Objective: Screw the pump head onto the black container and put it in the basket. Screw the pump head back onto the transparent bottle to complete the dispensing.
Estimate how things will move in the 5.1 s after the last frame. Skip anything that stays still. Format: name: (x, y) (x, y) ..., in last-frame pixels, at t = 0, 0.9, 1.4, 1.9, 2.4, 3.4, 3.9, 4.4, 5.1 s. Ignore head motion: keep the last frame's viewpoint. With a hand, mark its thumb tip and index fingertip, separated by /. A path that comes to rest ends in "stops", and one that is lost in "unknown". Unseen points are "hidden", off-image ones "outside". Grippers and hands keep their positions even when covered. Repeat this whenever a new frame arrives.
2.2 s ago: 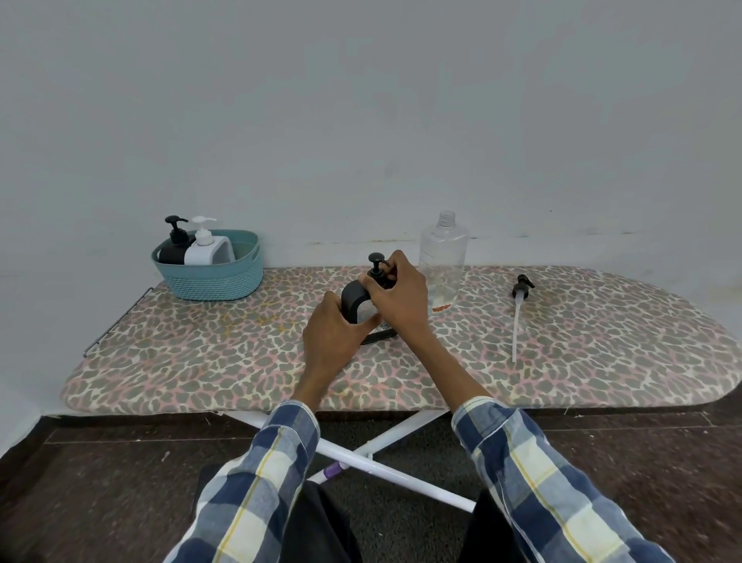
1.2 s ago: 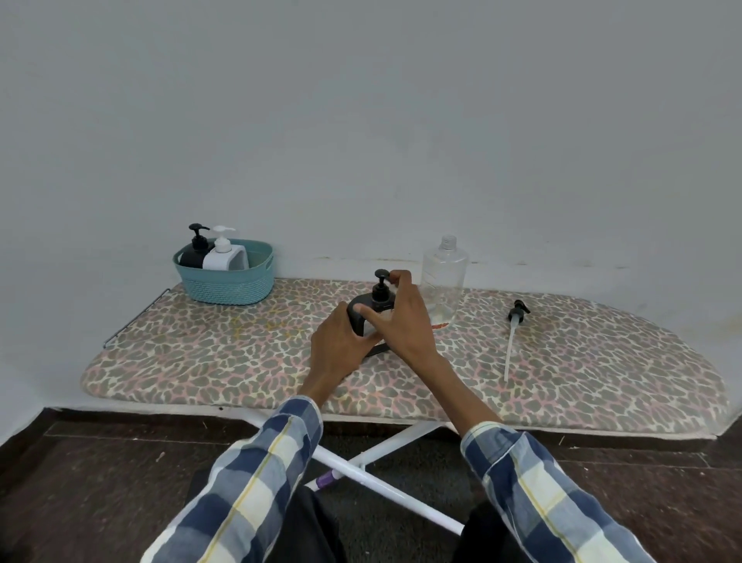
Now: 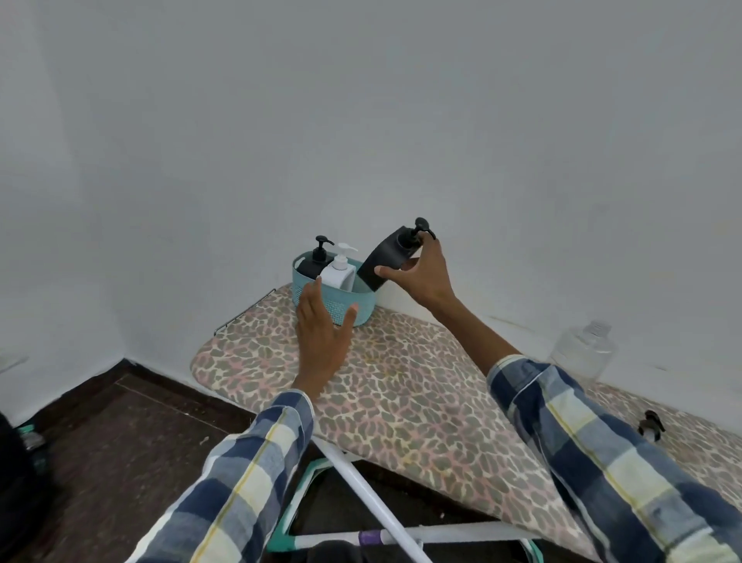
black pump dispenser bottle: (388, 257) (354, 276) stops
transparent plastic bottle: (581, 356) (581, 356) (581, 356) (581, 356) (576, 375) (597, 378) (611, 383) (598, 379) (517, 348)
black pump head with tube: (650, 425) (650, 425) (650, 425) (650, 425) (652, 423) (727, 425) outside outside (541, 289)
left hand: (354, 305)/(320, 279) (357, 324)/(330, 283) (377, 341)/(362, 306) (533, 383)/(511, 345) (625, 373)/(590, 330) (640, 382)/(612, 345) (655, 392)/(624, 354) (637, 384)/(611, 348) (545, 336)/(526, 308)
right hand: (376, 270)/(411, 237) (353, 283)/(368, 264) (394, 333)/(404, 300) (563, 372)/(555, 345) (664, 427)/(660, 419) (735, 423)/(723, 423) outside outside (551, 307)/(549, 294)

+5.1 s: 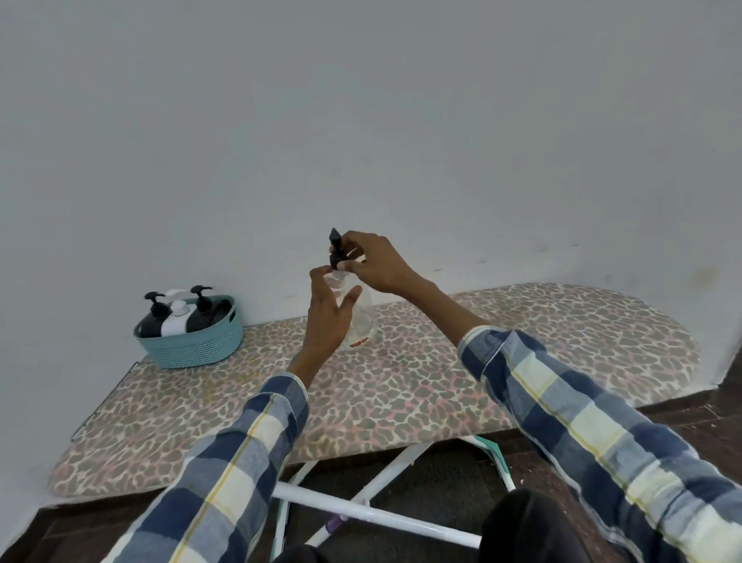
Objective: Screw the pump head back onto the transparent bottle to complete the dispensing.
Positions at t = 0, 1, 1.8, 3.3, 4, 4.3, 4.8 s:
transparent plastic bottle: (352, 306) (345, 320) stops
right hand: (342, 265)/(339, 255) (336, 267)/(324, 264) (340, 267)/(324, 264) (324, 272)/(325, 264) (326, 278)/(336, 270) (327, 273)/(329, 261) (324, 275)/(333, 267)

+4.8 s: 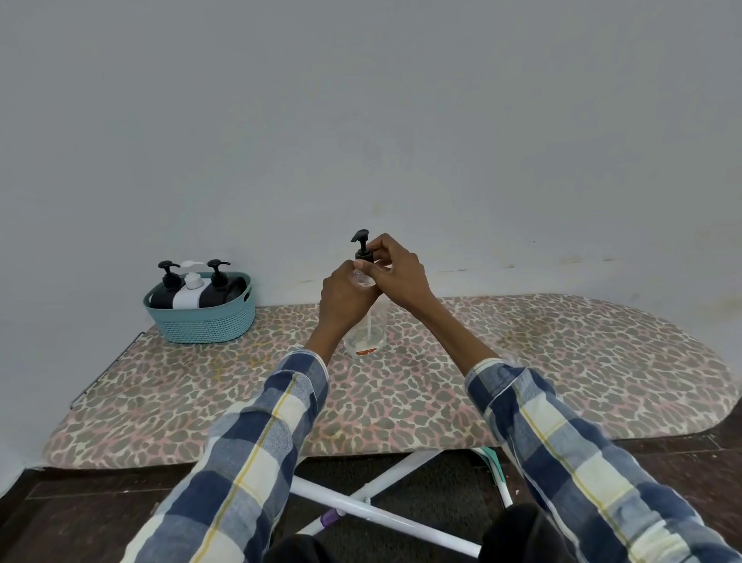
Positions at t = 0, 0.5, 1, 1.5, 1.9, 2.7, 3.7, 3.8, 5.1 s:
right hand: (356, 263)/(366, 256) (359, 258)/(366, 253) (361, 262)/(364, 253) (363, 263)/(360, 256) (365, 267)/(359, 256) (358, 265)/(356, 257) (351, 264)/(370, 262) (351, 262)/(360, 261) (343, 251)/(362, 266)

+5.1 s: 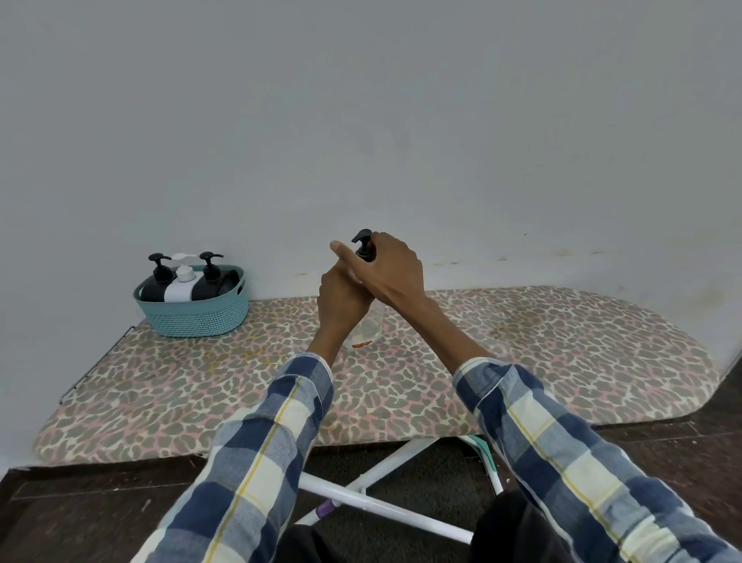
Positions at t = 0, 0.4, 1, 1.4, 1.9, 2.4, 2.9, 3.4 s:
transparent plastic bottle: (364, 310) (366, 309) (365, 307) (365, 308) (369, 299) (369, 292) (493, 266) (537, 259)
black pump head with tube: (365, 246) (367, 244) (363, 250) (364, 248) (377, 243) (371, 240) (501, 218) (546, 215)
left hand: (369, 272)/(366, 263) (375, 277)/(361, 272) (385, 272)/(360, 268) (375, 274)/(362, 270) (366, 304)/(340, 286) (361, 306)/(347, 293) (473, 298)/(473, 271) (529, 287)/(523, 263)
right hand: (339, 242)/(358, 257) (366, 240)/(376, 272) (369, 238)/(365, 268) (357, 266)/(363, 255) (371, 274)/(381, 246) (368, 302)/(387, 285) (502, 280)/(511, 264) (552, 284)/(544, 263)

